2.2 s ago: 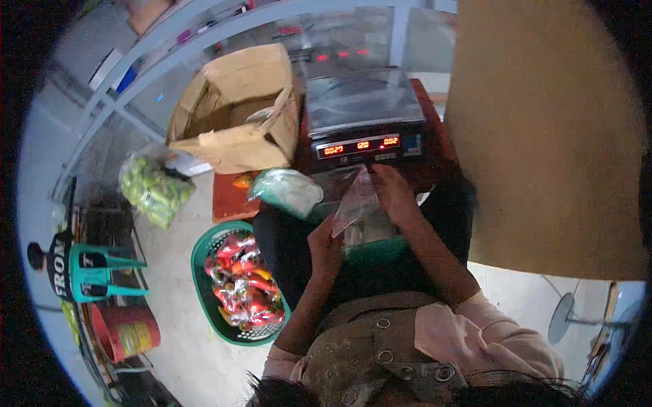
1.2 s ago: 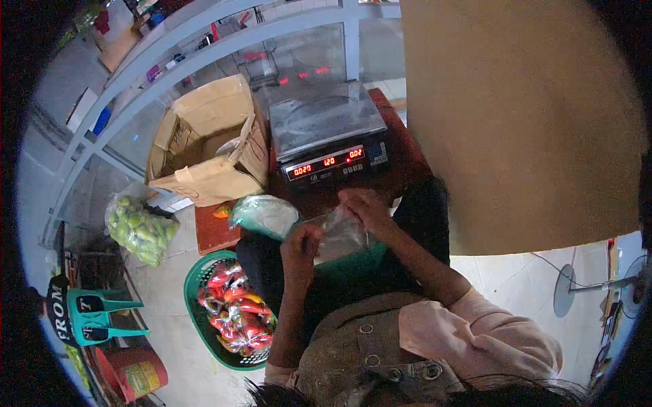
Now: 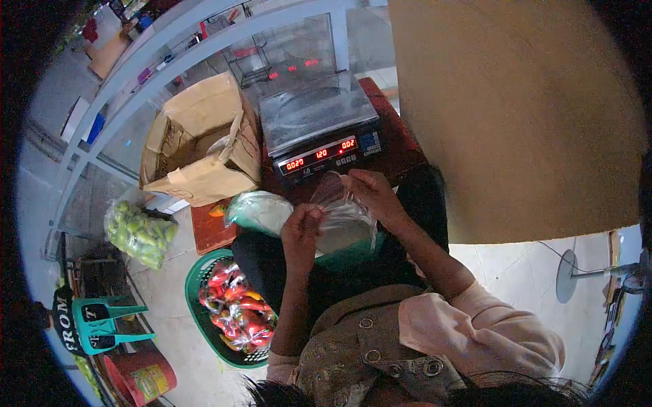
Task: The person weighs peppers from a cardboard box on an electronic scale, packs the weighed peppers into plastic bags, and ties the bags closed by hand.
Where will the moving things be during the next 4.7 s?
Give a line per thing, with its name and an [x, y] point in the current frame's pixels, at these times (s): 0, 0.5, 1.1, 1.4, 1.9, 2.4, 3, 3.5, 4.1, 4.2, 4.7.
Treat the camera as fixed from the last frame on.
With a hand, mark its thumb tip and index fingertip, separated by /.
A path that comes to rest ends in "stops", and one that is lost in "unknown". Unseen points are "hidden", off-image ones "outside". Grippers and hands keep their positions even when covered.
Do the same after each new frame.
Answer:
clear plastic bag: [343, 215] [350, 216] [365, 213] [362, 211] [363, 202] [351, 207] [337, 192] [344, 233] [332, 227] stops
left hand: [316, 208]/[322, 215] [321, 213]/[324, 221] [342, 213]/[338, 222] [330, 212]/[329, 219] [331, 204]/[329, 210] [316, 202]/[317, 207] [304, 206]/[301, 205] [323, 221]/[323, 221] [316, 225]/[315, 225] [323, 226]/[324, 226] [313, 215]/[316, 214]
right hand: [345, 179]/[346, 190] [353, 181]/[353, 190] [369, 169]/[369, 175] [372, 170]/[369, 172] [367, 182]/[364, 179] [366, 167]/[362, 171] [358, 162]/[364, 154] [321, 220]/[327, 214] [321, 217]/[328, 207] [319, 218]/[328, 208] [324, 214]/[330, 200]

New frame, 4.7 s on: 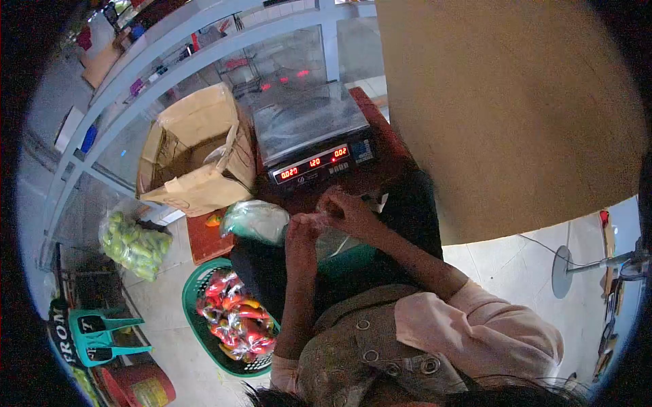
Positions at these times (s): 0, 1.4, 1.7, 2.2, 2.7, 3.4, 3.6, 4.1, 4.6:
clear plastic bag: [328, 232] [335, 224] [317, 236] [320, 217] [353, 203] [349, 202] [342, 197] [349, 195] [333, 190]
left hand: [310, 220]/[312, 220] [325, 231]/[322, 226] [295, 230]/[300, 228] [304, 218]/[303, 217] [347, 206]/[354, 200] [345, 210]/[349, 201] [334, 209]/[341, 197] [341, 209]/[346, 198] [330, 201]/[331, 191]
right hand: [321, 218]/[326, 205] [340, 207]/[338, 200] [325, 221]/[325, 217] [336, 198]/[334, 198] [363, 201]/[366, 194] [204, 147]/[198, 149] [218, 155]/[212, 159] [216, 173]/[208, 178] [216, 199]/[208, 204]

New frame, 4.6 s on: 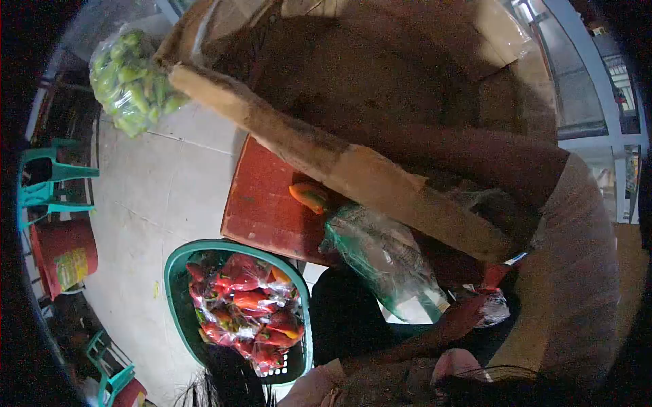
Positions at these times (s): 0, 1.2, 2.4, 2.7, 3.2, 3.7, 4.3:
clear plastic bag: [491, 307] [470, 311] [431, 320] [430, 321] [423, 310] [426, 312] [429, 314]
small orange pepper: [309, 197] [309, 197] [309, 197] [309, 197] [309, 197] [302, 201] [439, 263]
left hand: [481, 316]/[486, 299] [461, 308]/[465, 295] [422, 325]/[420, 316] [422, 324]/[418, 315] [414, 322]/[410, 309] [434, 324]/[433, 311] [430, 323]/[430, 310]
right hand: [333, 153]/[310, 145] [539, 211]/[545, 185] [557, 255]/[575, 242] [499, 315]/[498, 308] [474, 325]/[476, 318] [322, 249]/[321, 237] [456, 313]/[466, 284]

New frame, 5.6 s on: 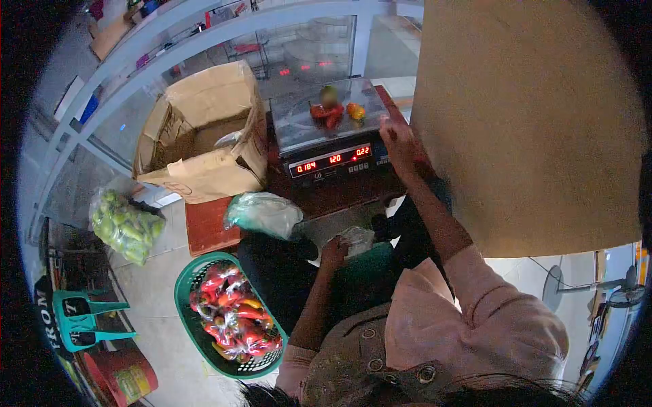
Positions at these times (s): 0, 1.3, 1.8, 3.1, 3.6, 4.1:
small orange pepper: [356, 111] [354, 108] [361, 121] [215, 219] [198, 211] [198, 211]
right hand: [382, 129]/[385, 129] [354, 109]/[360, 100] [375, 118]/[362, 118] [215, 223]/[214, 208] [364, 216]/[363, 212] [364, 239]/[363, 232]

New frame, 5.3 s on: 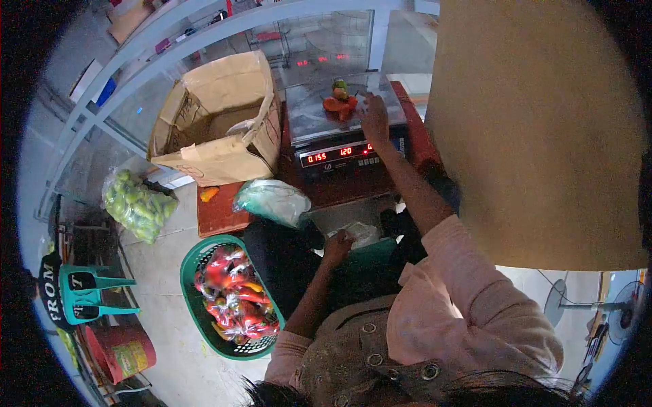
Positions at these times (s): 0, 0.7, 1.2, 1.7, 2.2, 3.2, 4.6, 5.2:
left hand: [354, 238]/[348, 240] [352, 239]/[349, 236] [353, 240]/[347, 236] [350, 242]/[345, 237] [343, 238]/[336, 228] [337, 246]/[333, 236] [339, 237]/[330, 227] [248, 281]/[234, 277]
right hand: [357, 106]/[362, 94] [353, 103]/[351, 92] [387, 109]/[388, 104] [380, 210]/[377, 204] [378, 230]/[373, 223] [379, 230]/[372, 222] [355, 240]/[347, 226] [370, 222]/[369, 218]

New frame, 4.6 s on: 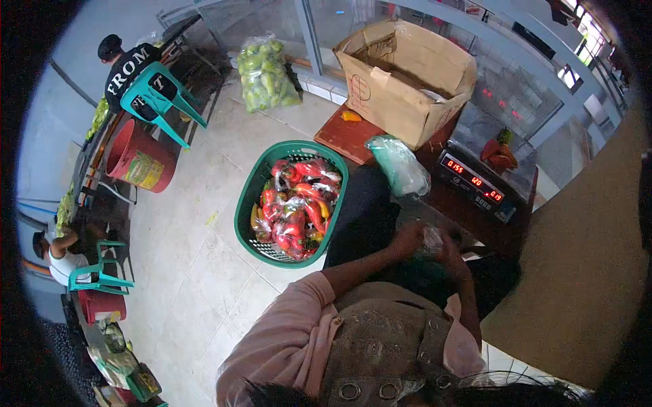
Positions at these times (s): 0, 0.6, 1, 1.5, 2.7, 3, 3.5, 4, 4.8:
left hand: [423, 234]/[423, 222] [326, 202]/[318, 189] [329, 204]/[319, 195] [331, 209]/[330, 195] stops
right hand: [440, 244]/[438, 231] [439, 247]/[440, 244] [439, 245]/[442, 238] [433, 249]/[435, 241] [427, 248]/[427, 243] [432, 250]/[433, 243] [431, 257]/[432, 248] stops

